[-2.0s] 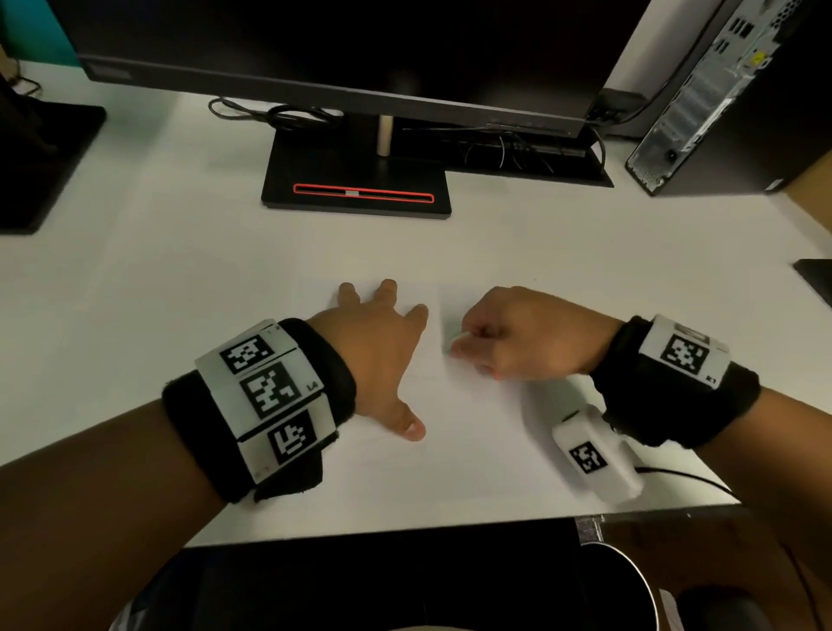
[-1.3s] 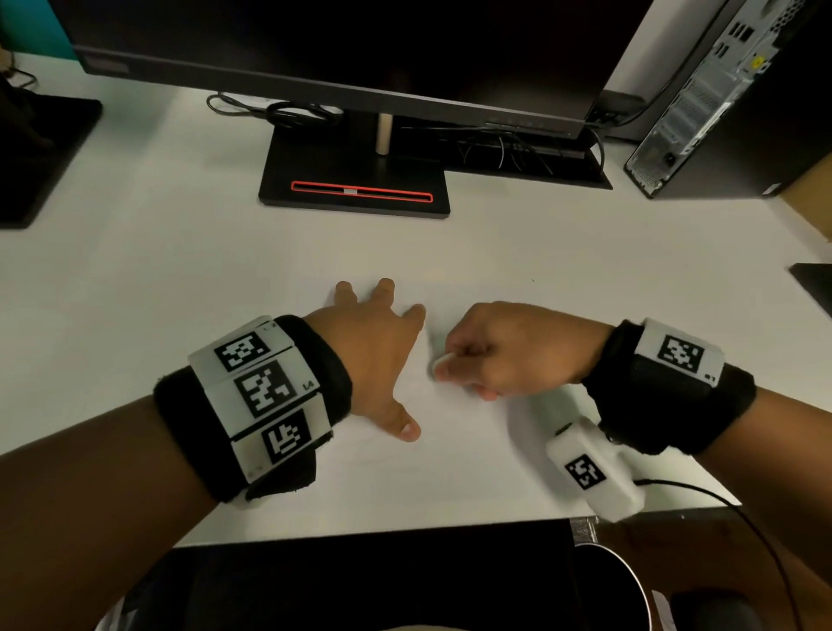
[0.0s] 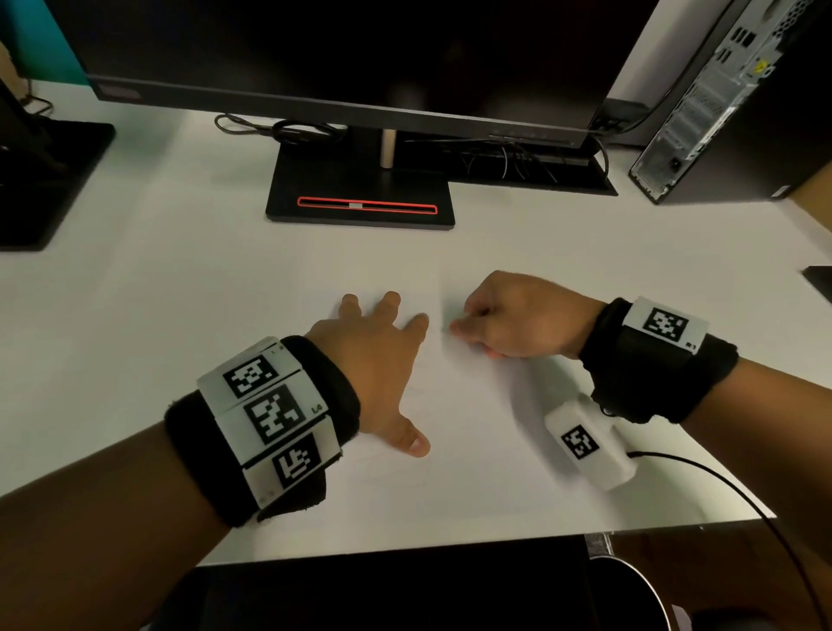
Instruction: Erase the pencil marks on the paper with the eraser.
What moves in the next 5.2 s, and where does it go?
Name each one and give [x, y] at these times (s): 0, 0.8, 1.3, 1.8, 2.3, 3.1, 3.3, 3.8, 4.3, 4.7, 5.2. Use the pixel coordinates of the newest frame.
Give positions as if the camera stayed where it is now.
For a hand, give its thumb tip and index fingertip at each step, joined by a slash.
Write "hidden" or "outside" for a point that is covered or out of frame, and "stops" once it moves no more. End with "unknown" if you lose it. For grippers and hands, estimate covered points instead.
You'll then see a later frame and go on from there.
small white eraser: [454, 329] [437, 326] [431, 331] [451, 335] [447, 323] [618, 261] [489, 382] [473, 437] [460, 494] [470, 432] [468, 418]
white sheet of paper: [442, 407] [439, 409] [437, 410] [438, 408] [437, 411] [431, 434] [434, 435] [455, 414] [453, 404] stops
left hand: [423, 450]/[421, 317] [423, 452]/[406, 315] [424, 452]/[405, 316] [423, 451]/[406, 314] [422, 456]/[400, 314] [414, 498]/[389, 334] [420, 504]/[395, 336] [404, 494]/[398, 328] [411, 490]/[397, 326] stops
right hand: [452, 322]/[484, 350] [444, 317]/[471, 342] [437, 324]/[463, 349] [457, 331]/[484, 353] [443, 323]/[433, 353] [612, 265]/[611, 276] [482, 381]/[505, 411] [469, 428]/[517, 459] [456, 480]/[512, 496] [464, 432]/[515, 459] [462, 416]/[511, 445]

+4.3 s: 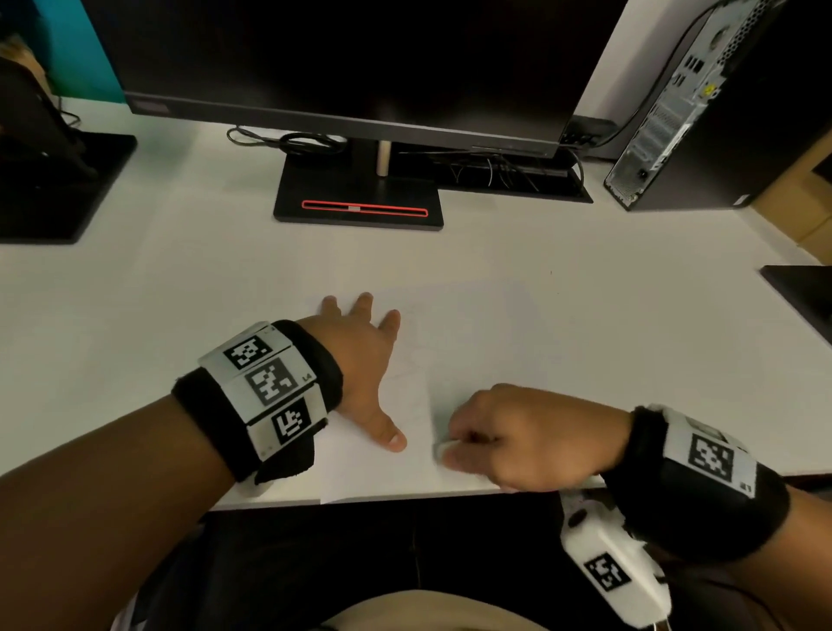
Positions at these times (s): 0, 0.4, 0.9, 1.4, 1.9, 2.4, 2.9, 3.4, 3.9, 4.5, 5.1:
small white eraser: [445, 450] [454, 398] [452, 387] [445, 388] [438, 388] [434, 382] [451, 348] [446, 338] [434, 356] [433, 324] [427, 314]
right hand: [441, 438]/[490, 452] [449, 399]/[493, 421] [447, 385]/[490, 410] [445, 379]/[485, 408] [439, 379]/[476, 407] [435, 372]/[470, 401] [452, 346]/[485, 374] [445, 341]/[470, 367] [435, 350]/[463, 373] [434, 325]/[463, 346] [430, 314]/[456, 334]

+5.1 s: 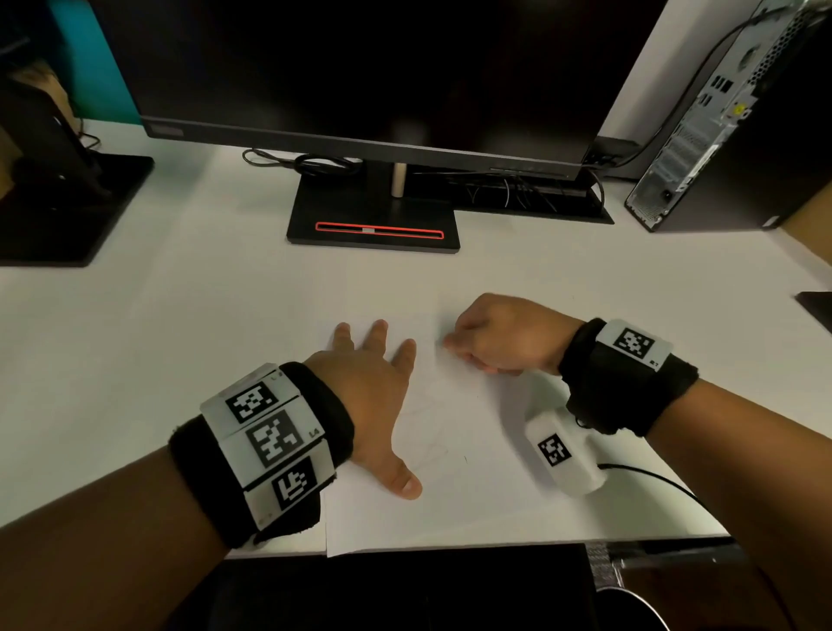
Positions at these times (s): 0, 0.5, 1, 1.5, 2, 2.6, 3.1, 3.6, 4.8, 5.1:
small white eraser: [443, 343] [446, 323] [439, 320] [436, 321] [420, 330] [422, 336] [434, 340] [460, 344] [569, 303] [533, 328]
white sheet of paper: [449, 415] [448, 414] [448, 413] [448, 415] [449, 415] [448, 415] [449, 417] [449, 417] [459, 425] [466, 431]
left hand: [411, 496]/[407, 342] [410, 497]/[408, 342] [410, 496]/[407, 342] [409, 497]/[408, 344] [414, 495]/[393, 334] [411, 498]/[393, 337] [411, 499]/[392, 337] [412, 499]/[391, 338] [424, 499]/[409, 330] [437, 509]/[412, 332]
right hand: [447, 344]/[475, 366] [451, 323]/[476, 347] [441, 321]/[466, 347] [436, 319]/[464, 345] [424, 325]/[456, 347] [424, 331]/[455, 348] [433, 343]/[465, 359] [461, 344]/[493, 362] [562, 308]/[553, 325] [532, 328]/[529, 348]

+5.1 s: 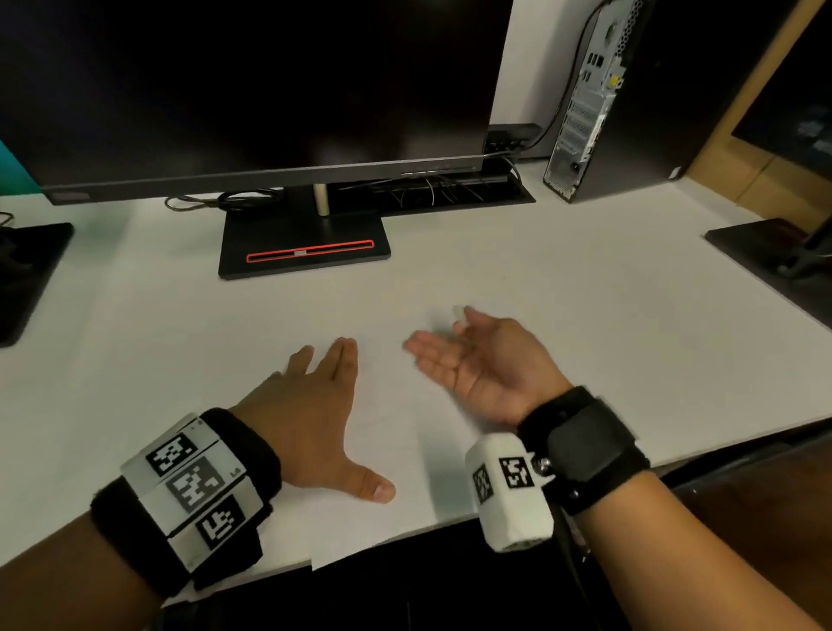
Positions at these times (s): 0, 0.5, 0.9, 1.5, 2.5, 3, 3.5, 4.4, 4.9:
small white eraser: [460, 314] [399, 339] [373, 356] [396, 383] [365, 353] [362, 363] [366, 369] [365, 403] [373, 403]
white sheet of paper: [413, 423] [401, 442] [382, 451] [385, 442] stops
left hand: [393, 500]/[350, 341] [386, 514]/[332, 357] [373, 526]/[328, 361] [356, 496]/[320, 361] [358, 498]/[322, 363] [358, 495]/[320, 361] [359, 495]/[322, 361] [356, 499]/[339, 362] [357, 497]/[338, 361]
right hand: [462, 314]/[458, 333] [401, 336]/[398, 359] [382, 345]/[378, 371] [395, 379]/[413, 400] [365, 356]/[387, 378] [364, 363]/[389, 385] [368, 372]/[395, 392] [372, 394]/[406, 412] [379, 392]/[412, 414]

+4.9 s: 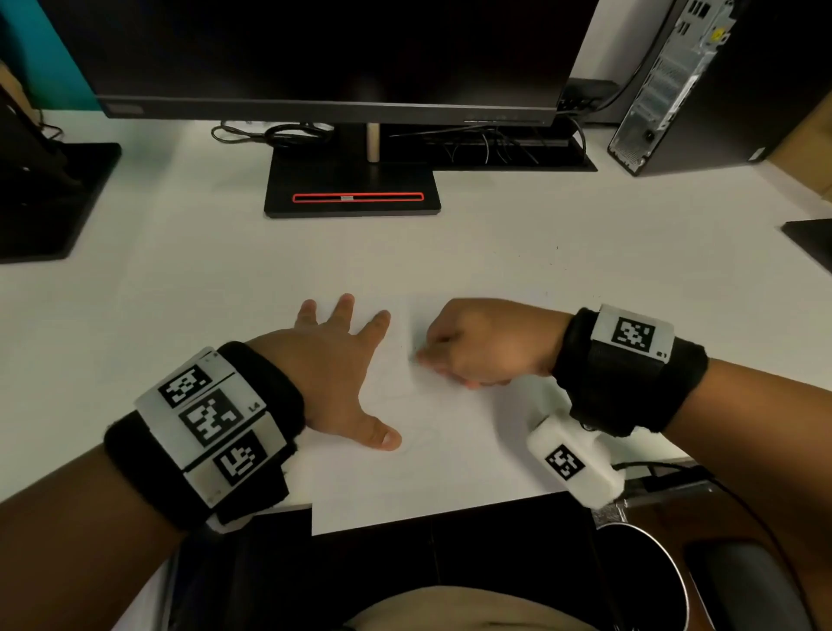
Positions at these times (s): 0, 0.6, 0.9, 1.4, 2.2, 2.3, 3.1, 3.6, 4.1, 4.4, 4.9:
small white eraser: [416, 358] [427, 365] [429, 356] [419, 375] [428, 373] [424, 372] [440, 378] [443, 383] [449, 364] [450, 360] [445, 388]
white sheet of paper: [425, 393] [426, 394] [426, 393] [425, 393] [426, 395] [426, 395] [429, 393] [433, 388] [439, 375] [440, 372] [434, 370]
left hand: [395, 448]/[382, 313] [396, 448]/[383, 313] [394, 449]/[383, 312] [394, 449]/[383, 313] [395, 448]/[384, 311] [395, 448]/[384, 312] [400, 445]/[385, 310] [407, 441]/[407, 316] [407, 414]/[423, 325] [413, 449]/[420, 341] [407, 473]/[419, 343]
right hand: [423, 348]/[455, 374] [430, 354]/[468, 379] [430, 353]/[472, 378] [419, 366]/[461, 384] [425, 368]/[472, 386] [426, 368]/[472, 388] [441, 374]/[488, 395] [436, 382]/[487, 402] [446, 363]/[491, 383] [447, 355]/[488, 375] [442, 381]/[490, 400]

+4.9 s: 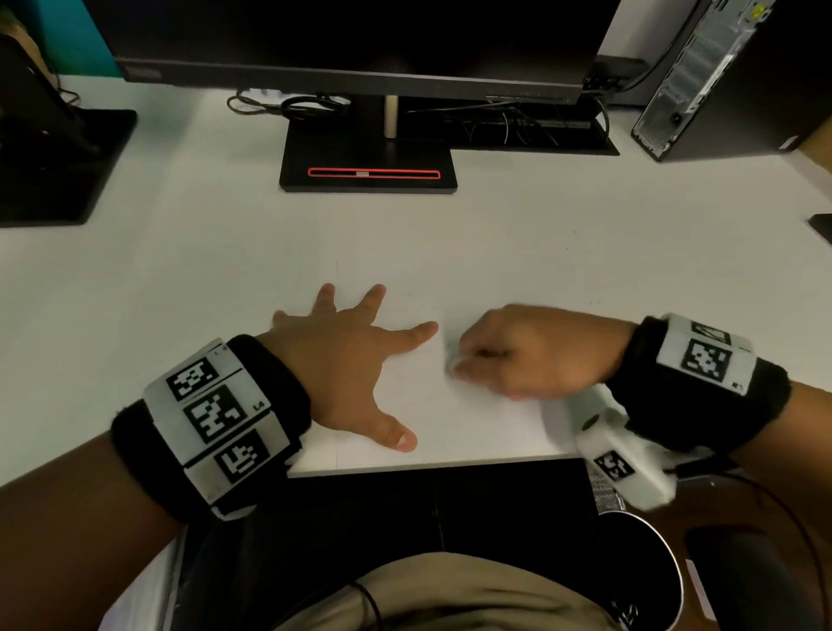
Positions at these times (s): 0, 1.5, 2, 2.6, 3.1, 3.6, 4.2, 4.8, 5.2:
small white eraser: [456, 366] [455, 368] [473, 390] [469, 376] [457, 373] [445, 372] [449, 364] [420, 388] [409, 386]
right hand: [453, 359]/[500, 380] [453, 364]/[502, 383] [467, 383]/[522, 402] [462, 374]/[510, 400] [450, 368]/[498, 392] [441, 368]/[487, 392] [445, 358]/[487, 385] [418, 379]/[468, 402] [403, 376]/[454, 399]

